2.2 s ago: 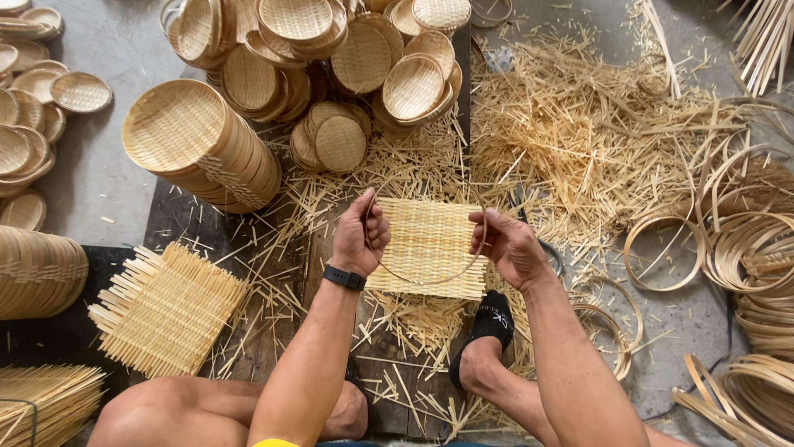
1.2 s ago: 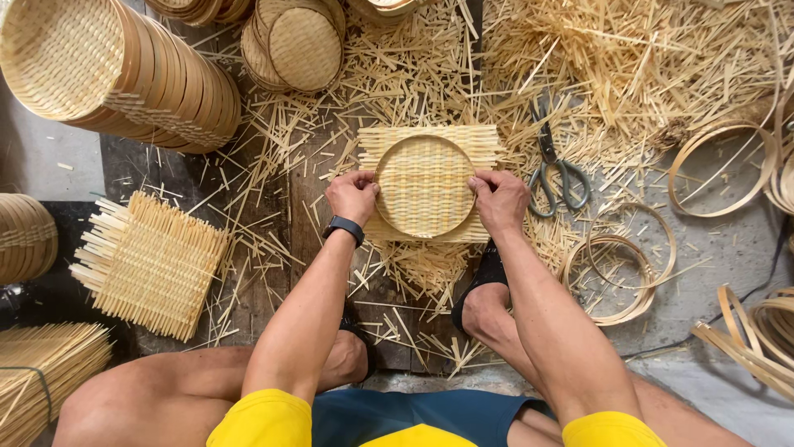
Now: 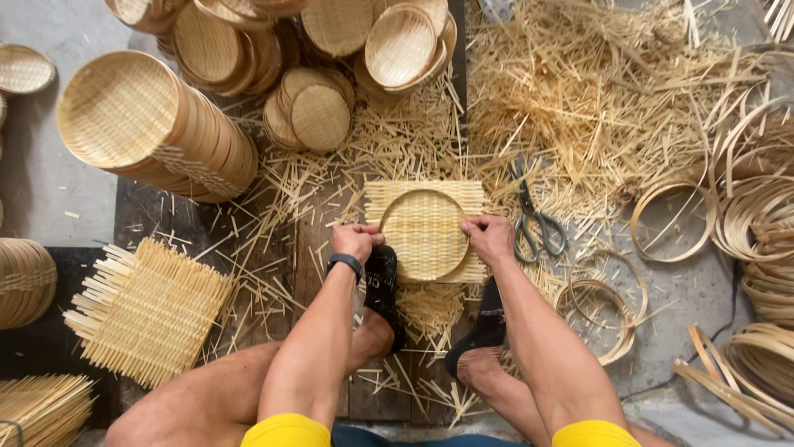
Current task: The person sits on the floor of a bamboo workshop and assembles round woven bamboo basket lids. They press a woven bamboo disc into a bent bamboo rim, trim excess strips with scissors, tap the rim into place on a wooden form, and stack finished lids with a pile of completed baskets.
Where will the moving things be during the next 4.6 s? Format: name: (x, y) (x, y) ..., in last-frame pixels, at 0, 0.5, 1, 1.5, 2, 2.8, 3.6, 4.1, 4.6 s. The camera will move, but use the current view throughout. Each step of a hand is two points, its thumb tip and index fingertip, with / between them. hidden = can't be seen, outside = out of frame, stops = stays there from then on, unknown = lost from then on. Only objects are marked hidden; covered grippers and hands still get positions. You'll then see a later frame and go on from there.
woven bamboo mat: (424, 232) (424, 232) (439, 211) (430, 223) (424, 226) hidden hidden hidden hidden
large metal scissors: (531, 215) (531, 215) (531, 215) (531, 215) (531, 215) (531, 215) (514, 257) (489, 236) (482, 227)
left hand: (381, 236)/(376, 229) (380, 230)/(376, 226) (418, 183)/(417, 181) (419, 181)/(420, 180) (418, 178)/(420, 182) (428, 280)/(415, 257) (444, 267)/(452, 214) (445, 261)/(431, 206) (427, 273)/(445, 217)
right hand: (462, 223)/(467, 220) (461, 217)/(468, 209) (403, 272)/(404, 222) (417, 210)/(418, 196) (438, 178)/(432, 184) (541, 251)/(546, 243) (507, 261)/(527, 254) (503, 236)/(515, 233) (498, 239)/(515, 226)

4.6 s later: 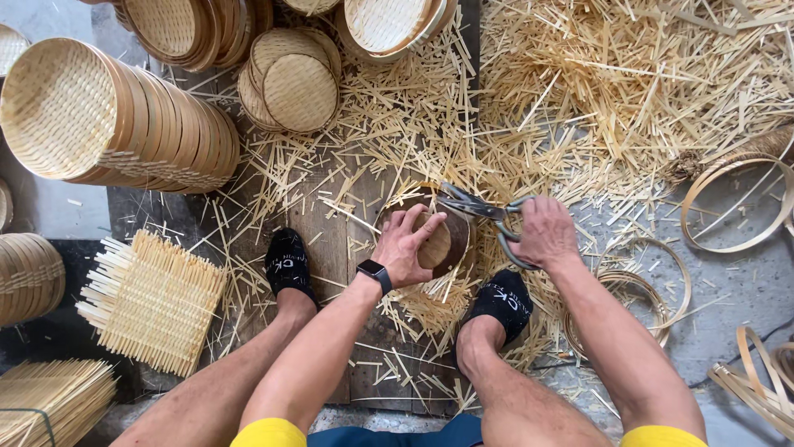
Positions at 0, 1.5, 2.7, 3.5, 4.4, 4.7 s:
large metal scissors: (494, 214) (484, 211) (517, 200) (554, 188) (548, 216) (516, 247)
left hand: (425, 275)/(444, 214) (435, 266)/(438, 210) (419, 279)/(448, 232) (437, 214)/(434, 202) (450, 264)/(430, 201) (457, 263)/(426, 205)
right hand: (510, 231)/(530, 217) (508, 221)/(516, 209) (532, 216)/(550, 219) (469, 230)/(473, 225) (536, 248)/(556, 235) (513, 265)/(548, 255)

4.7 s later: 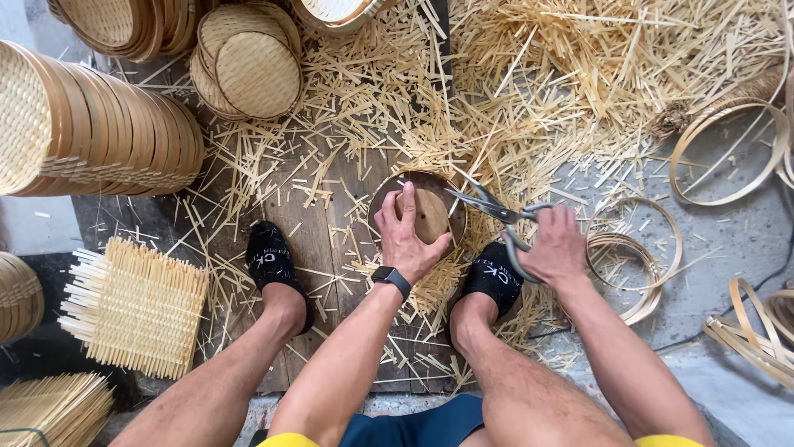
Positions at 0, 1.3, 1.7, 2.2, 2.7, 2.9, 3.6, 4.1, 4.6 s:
woven bamboo mat: hidden hidden hidden hidden hidden hidden hidden (431, 205) (414, 218)
round dark wooden form: (419, 215) (415, 220) (424, 217) (426, 222) (424, 224) (423, 222) (423, 217) (441, 220) (434, 232)
large metal scissors: (506, 216) (503, 176) (548, 150) stops
left hand: (445, 238)/(407, 180) (417, 260)/(438, 195) (409, 182)/(390, 169) (415, 175)/(406, 173) (382, 227)/(376, 223) (383, 225)/(377, 224) (401, 250)/(399, 247) (406, 244)/(400, 224) (398, 197)/(406, 195)
right hand: (504, 235)/(540, 221) (519, 188)/(540, 193) (502, 199)/(511, 188) (460, 200)/(464, 199) (465, 234)/(464, 237) (466, 233)/(466, 238) (460, 241)/(466, 243) (450, 220)/(449, 215) (445, 240)/(448, 217)

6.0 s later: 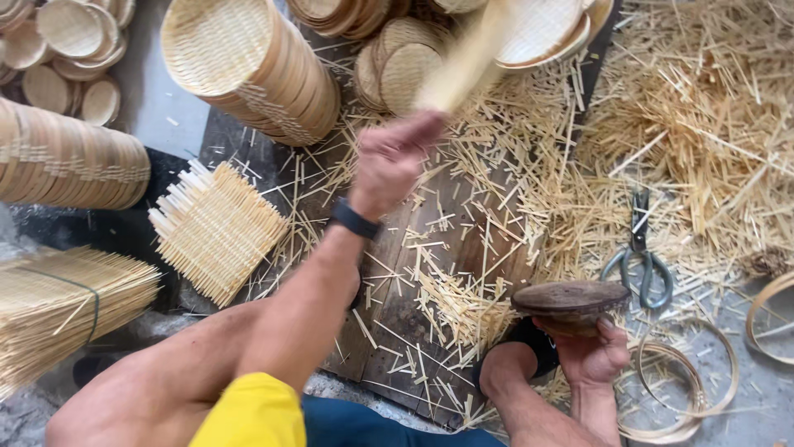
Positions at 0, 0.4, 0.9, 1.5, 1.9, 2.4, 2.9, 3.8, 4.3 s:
woven bamboo mat: (465, 60) (213, 28) (204, 19) (215, 24) (205, 42) stops
bent bamboo rim strip: (465, 60) (213, 28) (205, 19) (215, 25) (206, 42) stops
round dark wooden form: (571, 304) (565, 300) (568, 297) (556, 285) (491, 230) (492, 238) (494, 239) hidden hidden
woven bamboo mat with long loose ends: (221, 231) (221, 231) (221, 231) (221, 231) (221, 231) (215, 221) (201, 213) (489, 245) (488, 248)
left hand: (424, 139)/(443, 113) (241, 86)/(246, 78) (232, 78)/(240, 73) (245, 81)/(246, 72) (265, 72)/(256, 67) (269, 255)/(234, 218) (234, 195)/(239, 194) (445, 240)/(423, 209) (443, 234)/(429, 216)
right hand: (604, 317)/(577, 284) (599, 312)/(576, 282) (601, 308)/(579, 278) (582, 297)/(566, 257) (516, 248)/(517, 236) (512, 278)/(503, 290) (503, 285)/(497, 292) (537, 269)/(549, 261) (529, 269)/(546, 267)

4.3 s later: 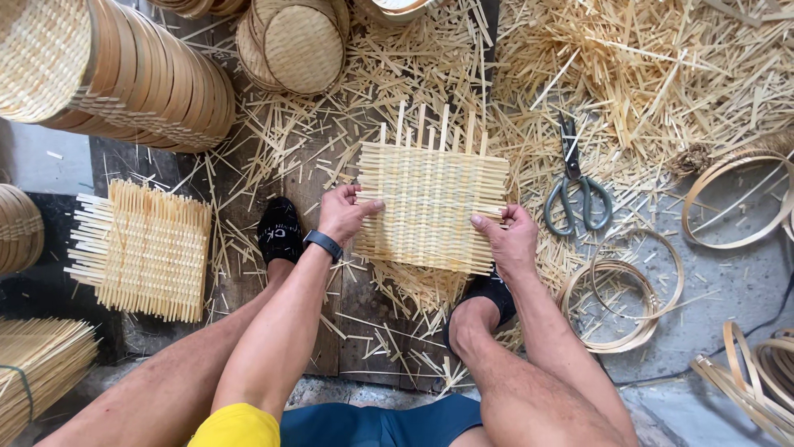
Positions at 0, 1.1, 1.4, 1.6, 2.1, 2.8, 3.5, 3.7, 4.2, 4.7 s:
bent bamboo rim strip: (638, 273) (638, 273) (646, 289) (691, 289) (560, 433) (437, 251) (430, 277) (432, 256) (417, 207) (418, 207)
left hand: (382, 203)/(366, 188) (422, 262)/(435, 213) (429, 250)/(430, 197) (476, 261)/(483, 222) (533, 190)/(508, 298) (338, 163)/(391, 169) (368, 164)/(357, 201) (362, 164)/(361, 200) (367, 181)/(365, 182) (372, 194)/(365, 184)
right hand: (475, 218)/(491, 211) (590, 326)/(619, 304) (629, 335)/(633, 326) (649, 311)/(653, 300) (528, 311)/(530, 301) (526, 203)/(511, 182) (515, 185)/(505, 225) (533, 168)/(525, 212) (474, 200)/(479, 193) (471, 204)/(475, 197)

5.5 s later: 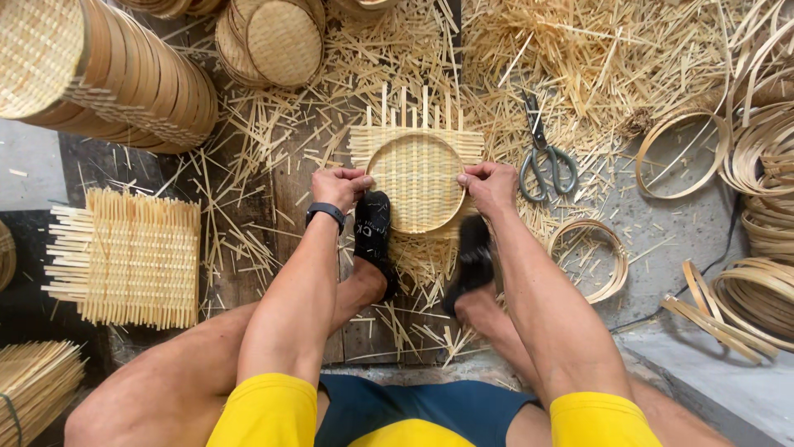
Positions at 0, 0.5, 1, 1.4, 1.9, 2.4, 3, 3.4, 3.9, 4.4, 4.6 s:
round dark wooden form: hidden hidden hidden hidden hidden (423, 202) (418, 186) (421, 169) (413, 177) (415, 183) (417, 183)
large metal scissors: (541, 147) (541, 147) (541, 147) (541, 147) (541, 147) (541, 147) (537, 142) (536, 171) (480, 192) (482, 184) (481, 183)
woven bamboo mat with long loose ends: (416, 178) (427, 168) (431, 168) (428, 171) (413, 179) (423, 170) hidden hidden hidden hidden hidden
bent bamboo rim strip: (416, 181) (421, 182) (424, 177) (423, 178) (413, 180) (423, 166) (418, 185) (421, 167) (412, 175) (415, 181) (417, 181)
left hand: (370, 177)/(364, 173) (403, 141)/(402, 127) (413, 132)/(414, 124) (412, 133)/(415, 129) (409, 126)/(409, 133) (422, 159)/(408, 139) (430, 205)/(411, 156) (446, 200)/(438, 147) (436, 200)/(414, 142) (429, 215)/(427, 156) (431, 218)/(429, 158)
right hand: (459, 177)/(465, 170) (395, 239)/(400, 170) (385, 233)/(387, 183) (399, 224)/(396, 190) (424, 126)/(418, 133) (607, 132)/(608, 131) (531, 183)/(559, 162) (521, 201)/(534, 191) (463, 200)/(468, 205) (483, 203)/(509, 187) (502, 191)/(511, 190)

